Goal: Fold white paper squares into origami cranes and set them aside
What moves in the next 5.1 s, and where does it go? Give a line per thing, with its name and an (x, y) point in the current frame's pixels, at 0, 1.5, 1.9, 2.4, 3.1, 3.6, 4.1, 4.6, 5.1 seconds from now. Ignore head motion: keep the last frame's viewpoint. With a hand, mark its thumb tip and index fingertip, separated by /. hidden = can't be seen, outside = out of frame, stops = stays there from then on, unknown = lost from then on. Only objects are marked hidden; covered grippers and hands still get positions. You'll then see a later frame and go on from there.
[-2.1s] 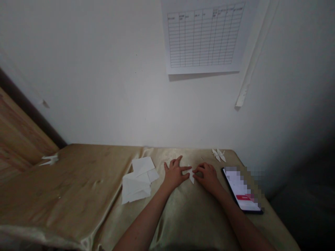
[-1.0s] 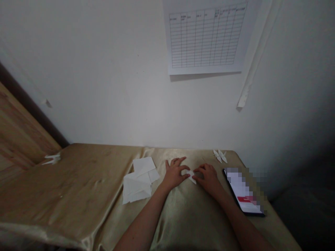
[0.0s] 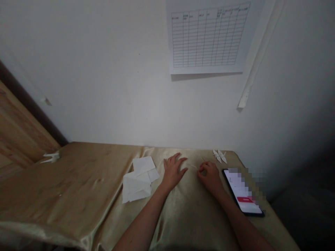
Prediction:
partly folded white paper crane: (196, 168) (189, 177) stops
left hand: (186, 170)/(187, 160) (188, 175)/(188, 169) (187, 177)/(187, 175) (189, 179)/(188, 174) (187, 180)/(187, 175) (189, 185)/(187, 177) (189, 182)/(188, 181) (188, 177)/(188, 177) (191, 185)/(188, 173)
right hand: (199, 172)/(199, 173) (193, 178)/(189, 175) (194, 178)/(189, 176) (195, 178)/(189, 175) (194, 175)/(190, 174) (195, 177)/(191, 178) stops

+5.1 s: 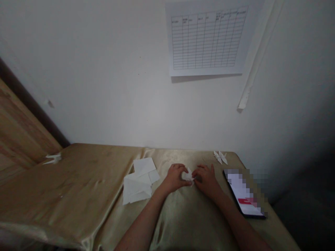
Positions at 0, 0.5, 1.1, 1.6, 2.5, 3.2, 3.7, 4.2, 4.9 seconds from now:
left hand: (191, 186)/(188, 174) (187, 181)/(188, 175) (187, 176)/(188, 174) (189, 176)/(188, 174) (186, 173)/(187, 170) (187, 178)/(187, 172) (191, 185)/(188, 171) stops
right hand: (197, 180)/(192, 178) (194, 177)/(191, 176) (194, 174)/(194, 174) (193, 174)/(195, 175) (192, 177)/(192, 173) (191, 178)/(192, 173) (192, 176)/(193, 174) stops

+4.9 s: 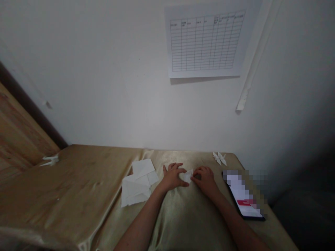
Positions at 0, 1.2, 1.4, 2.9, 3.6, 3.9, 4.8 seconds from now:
left hand: (189, 187)/(187, 174) (189, 187)/(187, 174) (190, 185)/(187, 173) (188, 171)/(189, 170) stops

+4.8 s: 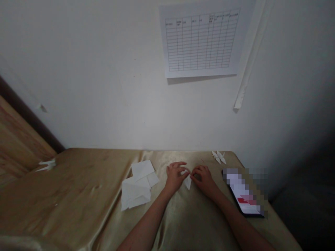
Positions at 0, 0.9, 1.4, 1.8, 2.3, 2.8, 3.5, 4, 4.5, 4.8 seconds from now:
right hand: (191, 177)/(190, 177) (197, 173)/(195, 174) (196, 175)/(193, 176) (195, 176)/(192, 177) (193, 177)/(191, 178) (193, 177)/(191, 178) (193, 177)/(192, 178) (188, 180)/(192, 177) stops

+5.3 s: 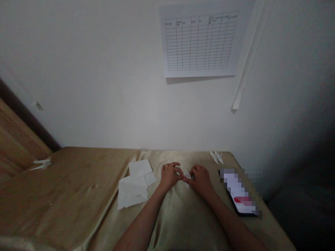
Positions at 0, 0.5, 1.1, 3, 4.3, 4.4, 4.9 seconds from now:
partly folded white paper crane: (187, 176) (187, 177) (187, 178) (187, 181) (187, 185) (187, 185) (186, 181)
right hand: (184, 178)/(190, 176) (186, 181)/(189, 176) (188, 187)/(189, 176) (189, 175)/(188, 177) (188, 174)/(188, 175) (189, 173)/(187, 174) (188, 178)/(188, 179)

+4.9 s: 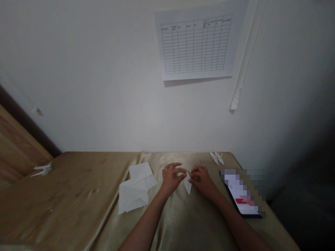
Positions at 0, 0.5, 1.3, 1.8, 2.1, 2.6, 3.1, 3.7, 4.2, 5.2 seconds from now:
left hand: (185, 175)/(186, 173) (185, 176)/(186, 175) (186, 179)/(185, 168) (187, 182)/(188, 181) (188, 183)/(187, 180) (187, 185)/(188, 174) (188, 185)/(188, 171) (186, 180)/(187, 178) (187, 183)/(187, 177) (188, 191)/(190, 176)
right hand: (189, 180)/(189, 180) (189, 181)/(189, 182) (191, 178)/(191, 179) (192, 179)/(192, 178) (192, 179)/(191, 178) (193, 180)/(189, 172) (193, 180)/(190, 169) (192, 177)/(190, 177) (192, 184)/(190, 177) (198, 180)/(192, 176)

